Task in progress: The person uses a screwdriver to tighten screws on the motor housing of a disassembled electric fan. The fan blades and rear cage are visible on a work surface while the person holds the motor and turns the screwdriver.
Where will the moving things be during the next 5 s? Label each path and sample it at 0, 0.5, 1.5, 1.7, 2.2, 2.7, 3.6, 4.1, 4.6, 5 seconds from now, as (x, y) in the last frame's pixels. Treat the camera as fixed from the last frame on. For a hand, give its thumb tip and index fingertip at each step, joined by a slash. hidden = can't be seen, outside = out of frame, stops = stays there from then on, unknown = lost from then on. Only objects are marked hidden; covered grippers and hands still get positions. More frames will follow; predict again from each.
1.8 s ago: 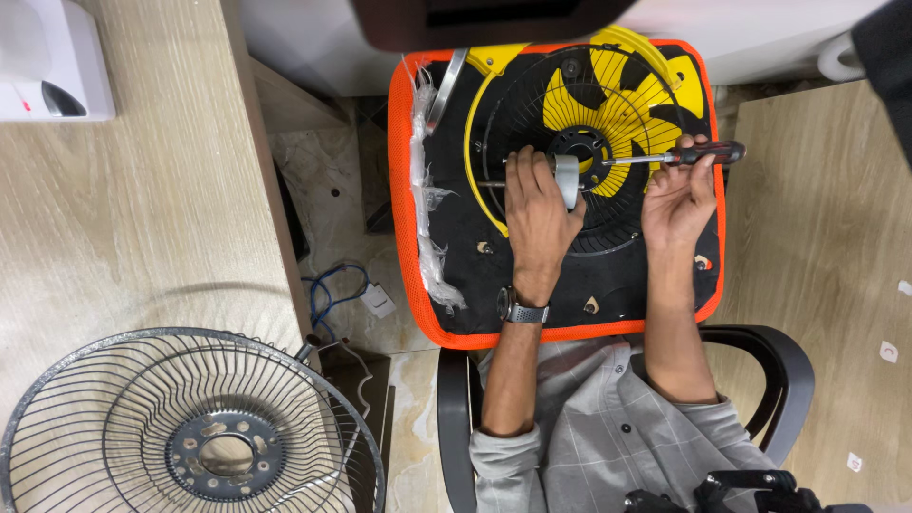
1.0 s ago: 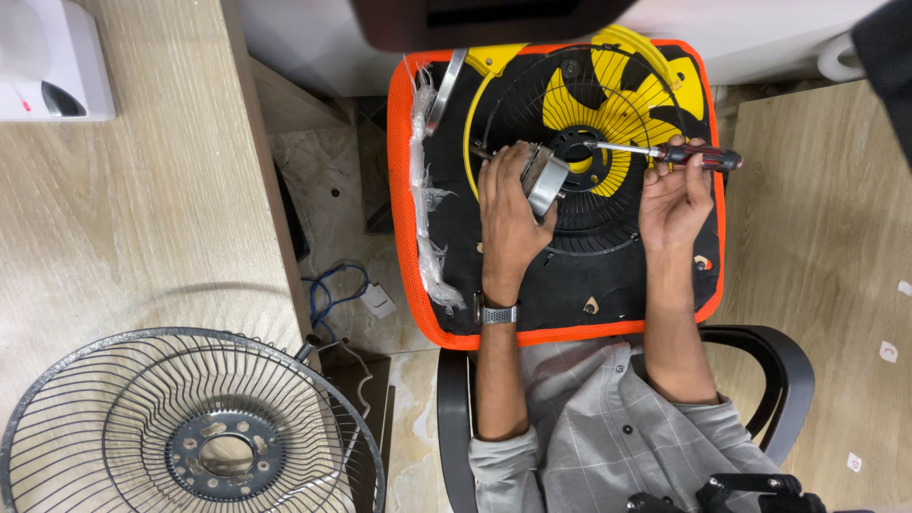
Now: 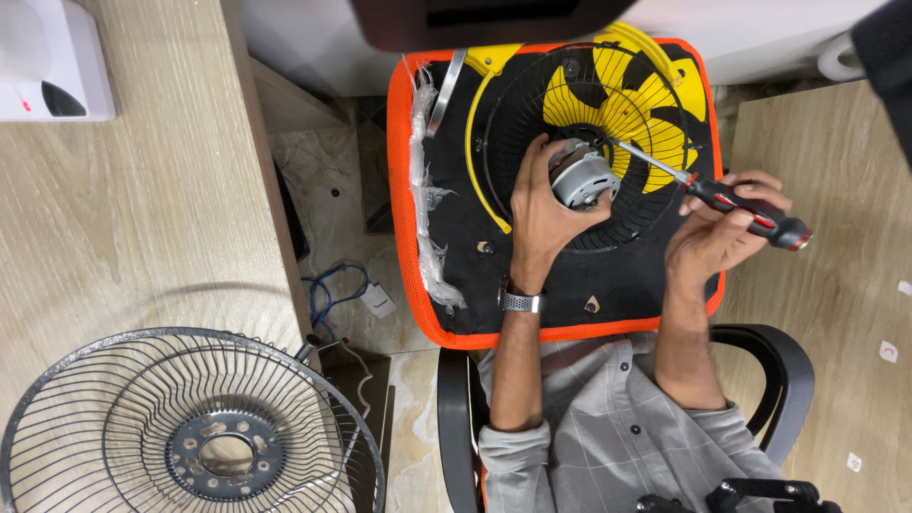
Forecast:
silver fan motor: (580, 177) (583, 184) (594, 150) (605, 151) (620, 159) stops
red and black screwdriver: (720, 197) (742, 210) (722, 173) (735, 149) (732, 126) (727, 138) (720, 152) (719, 159) (715, 158) (720, 148)
left hand: (605, 193)/(564, 137) (597, 178)/(557, 151) (607, 148)/(576, 113) (641, 176)/(591, 118) (646, 177)/(599, 116) (643, 179)/(604, 119) stops
right hand: (742, 215)/(744, 191) (763, 224)/(766, 201) (738, 177)/(749, 163) (748, 145)/(757, 141) (732, 111)/(743, 108) (727, 125)/(742, 121) (717, 140)/(736, 134) (717, 146)/(739, 143) (707, 144)/(737, 135) (686, 146)/(737, 120)

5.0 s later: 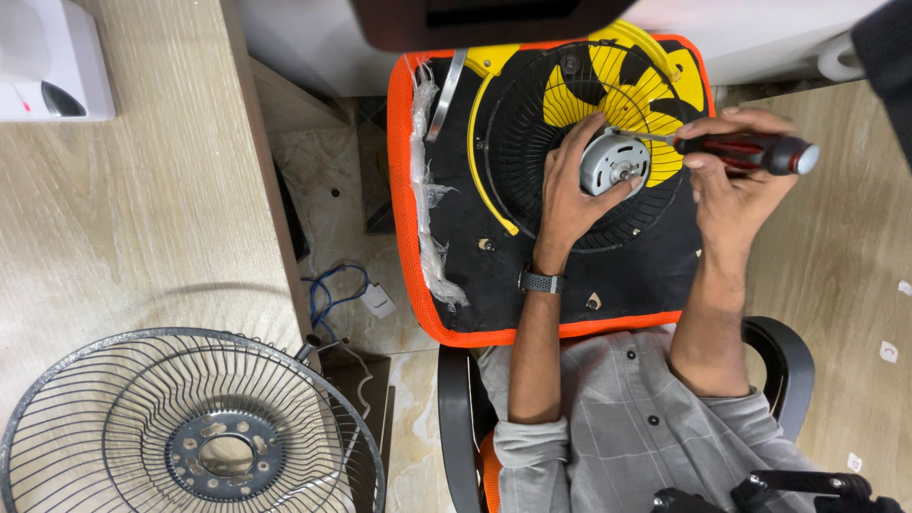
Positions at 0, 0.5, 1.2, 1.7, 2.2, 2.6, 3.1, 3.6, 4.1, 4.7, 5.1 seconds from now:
red and black screwdriver: (717, 147) (708, 160) (705, 153) (703, 161) stops
left hand: (636, 184)/(598, 118) (632, 186)/(591, 122) (628, 187)/(585, 125) (628, 187)/(584, 125) (626, 185)/(581, 120) (624, 187)/(584, 127) (627, 186)/(583, 125) stops
right hand: (683, 145)/(734, 119) (674, 157)/(734, 137) (681, 173)/(725, 140) (686, 166)/(725, 137) (679, 160)/(727, 143) (681, 159)/(727, 144) (681, 159)/(729, 145) (683, 162)/(738, 140) (683, 178)/(734, 151) (689, 165)/(743, 149) (692, 167)/(744, 146)

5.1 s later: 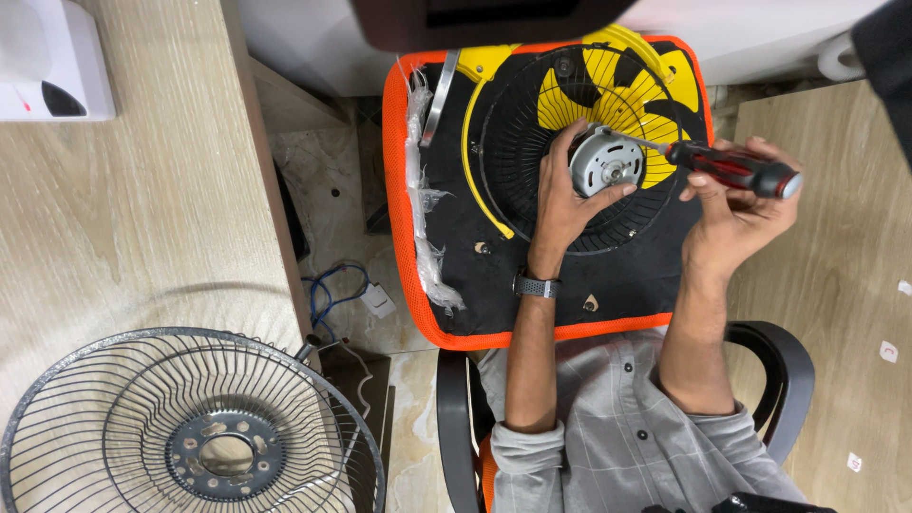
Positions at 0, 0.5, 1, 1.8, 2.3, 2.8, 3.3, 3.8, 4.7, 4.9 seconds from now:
silver fan motor: (606, 162) (607, 163) (606, 165) (606, 166) (605, 165) (607, 165) (608, 164) (607, 164) (608, 178) (609, 181)
red and black screwdriver: (707, 161) (713, 156) (714, 161) (713, 163) (714, 157) (713, 165) (675, 149) (731, 137) (742, 178) (753, 182)
left hand: (632, 192)/(581, 121) (633, 187)/(584, 117) (629, 190)/(581, 123) (631, 189)/(587, 124) (631, 190)/(586, 124) (631, 194)/(585, 124) (634, 190)/(581, 120) (630, 188)/(589, 123) (623, 205)/(609, 136) (622, 209)/(613, 142)
right hand: (694, 168)/(748, 147) (703, 164)/(754, 141) (692, 177)/(753, 150) (696, 169)/(753, 152) (709, 176)/(759, 152) (705, 169)/(756, 153) (704, 157)/(742, 153) (727, 154)/(771, 149) (740, 180)/(781, 168) (755, 186)/(795, 173)

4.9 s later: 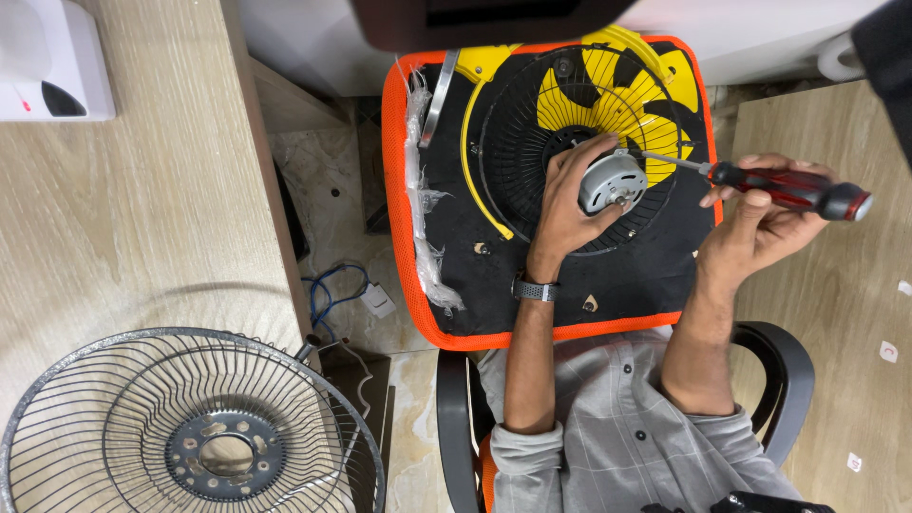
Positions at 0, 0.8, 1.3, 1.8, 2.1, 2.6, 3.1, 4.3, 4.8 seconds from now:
red and black screwdriver: (754, 182) (711, 175) (705, 174) (711, 173) (709, 172) (712, 170) (714, 162) stops
left hand: (622, 210)/(613, 142) (622, 190)/(593, 127) stops
right hand: (756, 187)/(796, 173) (701, 176)/(753, 169) (682, 172)/(735, 160) (690, 172)/(749, 155) (692, 171)/(743, 159) (697, 170)/(752, 158) (696, 165)/(745, 150) (703, 166)/(758, 153) (703, 170)/(766, 147)

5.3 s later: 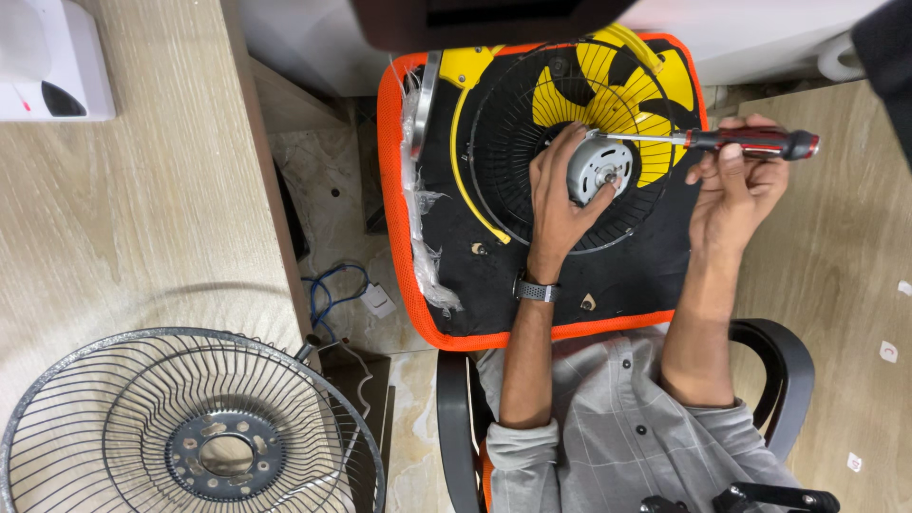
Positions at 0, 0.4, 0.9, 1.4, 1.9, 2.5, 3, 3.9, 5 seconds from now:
silver fan motor: (598, 168) (602, 170) (585, 155) (514, 155) (509, 157) (520, 153) (537, 153) stops
red and black screwdriver: (721, 141) (720, 144) (726, 144) (664, 147) (656, 151) (655, 155) (658, 145) (664, 155) (665, 157)
left hand: (613, 182)/(581, 129) (617, 185)/(581, 129) (602, 171)/(560, 125) (520, 160)/(481, 127) (505, 159)/(479, 133) (505, 157)/(486, 138) (513, 145)/(526, 143) (507, 156)/(514, 137) (562, 167)/(506, 134)
right hand: (730, 143)/(756, 121) (740, 148)/(751, 125) (763, 147)/(757, 130) (696, 149)/(689, 135) (658, 154)/(669, 136) (669, 152)/(666, 145) (691, 150)/(685, 143) (693, 154)/(674, 143) (676, 160)/(676, 147)

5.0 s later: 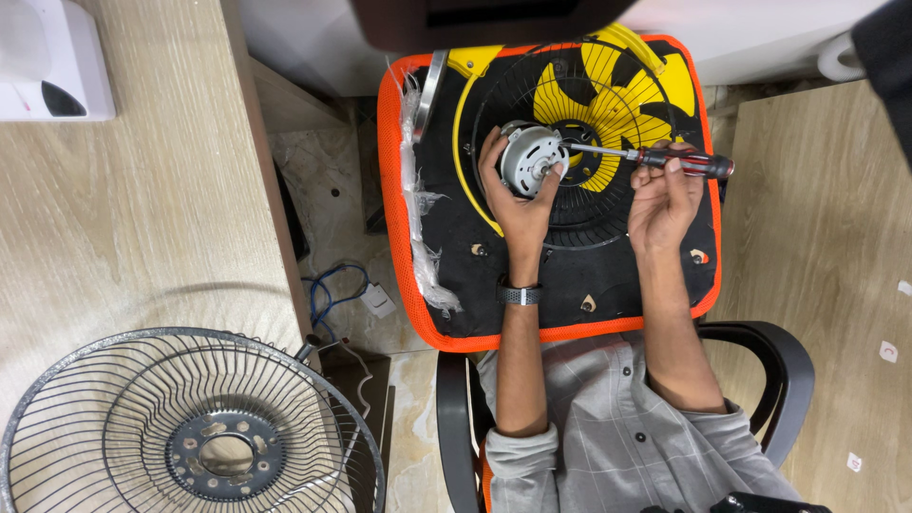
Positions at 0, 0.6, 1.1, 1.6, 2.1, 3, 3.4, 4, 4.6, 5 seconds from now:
left hand: (561, 168)/(505, 135) (567, 165)/(516, 129) (560, 165)/(526, 136) (551, 179)/(526, 135) (540, 167)/(528, 135) (533, 176)/(524, 135) (568, 170)/(512, 138) (555, 165)/(485, 149) (566, 171)/(517, 145) (562, 170)/(524, 140)
right hand: (675, 161)/(675, 148) (656, 173)/(680, 153) (655, 177)/(679, 144) (664, 172)/(681, 143) (659, 166)/(674, 155) (653, 183)/(676, 148) (695, 172)/(694, 157) (693, 167)/(686, 156) (671, 162)/(671, 151) (656, 159)/(660, 146)

